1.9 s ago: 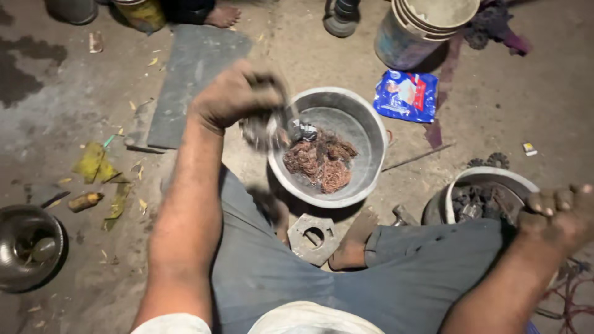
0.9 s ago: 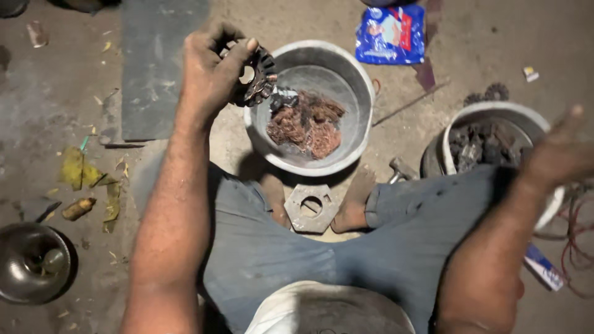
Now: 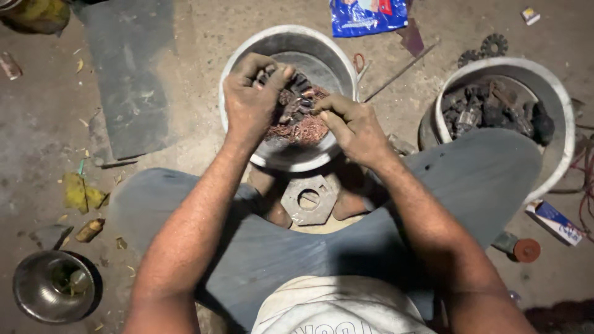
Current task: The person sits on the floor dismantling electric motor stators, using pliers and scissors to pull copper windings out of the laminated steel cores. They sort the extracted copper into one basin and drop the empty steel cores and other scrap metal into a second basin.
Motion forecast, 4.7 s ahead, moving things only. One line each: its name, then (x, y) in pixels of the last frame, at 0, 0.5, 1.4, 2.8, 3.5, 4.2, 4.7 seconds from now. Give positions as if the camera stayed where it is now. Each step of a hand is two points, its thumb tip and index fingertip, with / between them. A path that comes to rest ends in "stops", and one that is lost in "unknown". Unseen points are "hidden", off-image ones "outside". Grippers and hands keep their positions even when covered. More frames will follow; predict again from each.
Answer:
round slotted motor stator with copper windings: (288, 95) (263, 88) (286, 107) (288, 110) (291, 117) (286, 107) (278, 103)
left hand: (290, 70)/(280, 70) (265, 56)/(258, 63) (288, 75)/(286, 78) (296, 81)/(288, 81) (293, 87)/(287, 87) (291, 80)/(279, 76) (283, 69)/(276, 75)
right hand: (326, 116)/(319, 108) (337, 120)/(330, 118) (316, 117)/(308, 110) (319, 122)/(316, 109) (343, 105)/(339, 102) (322, 123)/(317, 114) (342, 111)/(337, 108)

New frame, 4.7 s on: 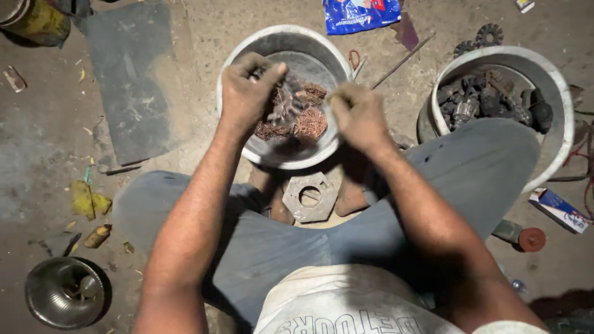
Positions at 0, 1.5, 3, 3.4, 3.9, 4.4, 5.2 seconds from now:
round slotted motor stator with copper windings: (277, 97) (279, 104) (274, 109) (272, 98) (257, 92) (269, 95) (242, 67)
left hand: (280, 65)/(274, 71) (284, 78)/(275, 83) (274, 74)/(268, 81) (272, 70)/(258, 71) (255, 61)/(246, 67) (266, 65)/(261, 72) (231, 41)/(225, 52)
right hand: (338, 102)/(333, 100) (326, 117)/(316, 94) (311, 118)/(310, 97) (312, 120)/(307, 115) (320, 112)/(317, 102) (303, 107)/(298, 97) (315, 122)/(310, 115)

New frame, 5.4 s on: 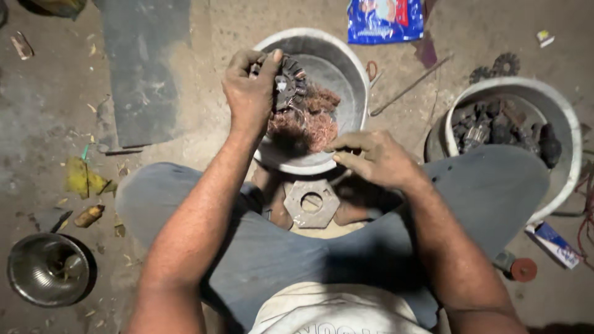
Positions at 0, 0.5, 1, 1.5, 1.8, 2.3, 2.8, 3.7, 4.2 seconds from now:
round slotted motor stator with copper windings: (281, 82) (297, 82) (326, 107) (329, 106) (331, 104) (328, 110) (324, 124) (321, 124) (325, 144)
left hand: (276, 53)/(268, 62) (288, 56)/(288, 60) (327, 85)/(325, 86) (322, 84)/(325, 78) (325, 91)/(322, 70) (329, 104)/(331, 83) (312, 122)/(323, 82) (323, 123)/(312, 72) (323, 137)/(322, 103)
right hand: (338, 158)/(331, 147) (324, 132)/(320, 117) (350, 104)/(340, 99) (351, 115)/(343, 100) (348, 123)/(350, 98) (346, 137)/(347, 111) (353, 140)/(349, 123) (351, 138)/(345, 136) (356, 157)/(360, 140)

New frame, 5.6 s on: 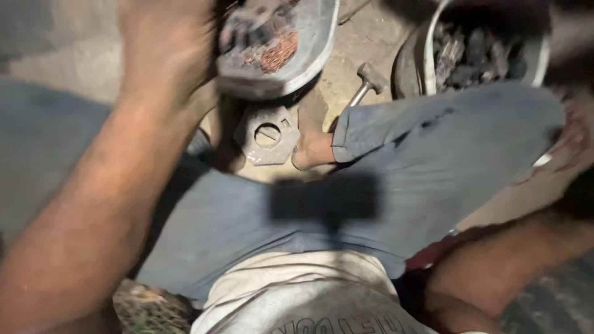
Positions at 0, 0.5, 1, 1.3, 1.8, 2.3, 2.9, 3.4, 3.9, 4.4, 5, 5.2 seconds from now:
round slotted motor stator with copper windings: (252, 28) (250, 19) outside outside outside outside (282, 20) (294, 44) (247, 9) (275, 17) (299, 15) (286, 10)
orange-handled scissors: hidden hidden outside outside (453, 57) (433, 44) (411, 13) (410, 43) (356, 27) (344, 42) (330, 60) (330, 60)
left hand: outside outside outside outside outside outside outside (303, 13)/outside outside outside outside outside
right hand: (543, 117)/(549, 110) outside outside outside (397, 28)/(400, 4) (378, 8)/outside (384, 6)/(373, 24) (342, 77)/(341, 75) (347, 44)/(365, 39) (315, 31)/(329, 40) (340, 5)/(343, 32) outside/(374, 12)

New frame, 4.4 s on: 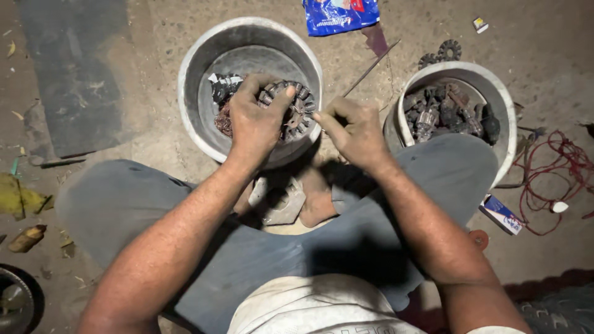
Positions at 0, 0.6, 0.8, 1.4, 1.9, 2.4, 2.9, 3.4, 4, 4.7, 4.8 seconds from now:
round slotted motor stator with copper windings: (288, 110) (303, 108) (295, 105) (290, 104) (280, 96) (280, 98) (278, 95) (276, 87) (283, 90) (274, 88) (279, 91)
orange-handled scissors: (343, 119) (334, 132) stops
left hand: (290, 92)/(280, 83) (307, 96)/(301, 83) (293, 83)/(286, 77) (293, 84)/(287, 79) (278, 69)/(275, 65) (285, 73)/(281, 71) (287, 74)/(277, 64) (283, 66)/(271, 61) (286, 71)/(282, 68) (279, 67)/(272, 62) (280, 68)/(274, 63)
right hand: (316, 116)/(327, 120) (334, 97)/(339, 113) (357, 82)/(359, 98) (324, 103)/(317, 92) (330, 95)/(328, 89) (340, 91)/(339, 89) (313, 102)/(308, 83) (314, 99)/(315, 98) (328, 97)/(326, 96) (320, 109)/(316, 86) (314, 111)/(309, 96)

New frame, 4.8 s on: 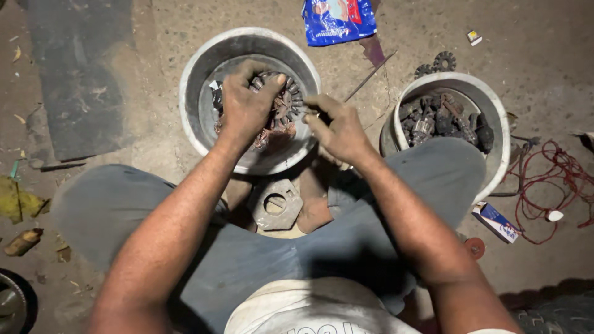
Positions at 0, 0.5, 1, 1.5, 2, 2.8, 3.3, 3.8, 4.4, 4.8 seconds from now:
round slotted motor stator with copper windings: (278, 99) (282, 96) (269, 94) (279, 109) (277, 106) (281, 112) (274, 103) (263, 94) (273, 103) (270, 98)
left hand: (278, 77)/(272, 72) (287, 79)/(284, 71) (266, 68)/(262, 66) (284, 88)/(280, 81) (279, 82)/(274, 77) (290, 94)/(283, 88) (279, 85)/(277, 82) (265, 69)/(259, 67) (276, 80)/(269, 75) (273, 75)/(269, 73)
right hand: (311, 118)/(307, 104) (321, 115)/(316, 117) (334, 113)/(331, 113) (315, 113)/(311, 107) (319, 115)/(318, 110) (320, 117)/(317, 113) (328, 112)/(324, 111) (334, 115)/(330, 104) (322, 117)/(323, 114) (329, 116)/(329, 115)

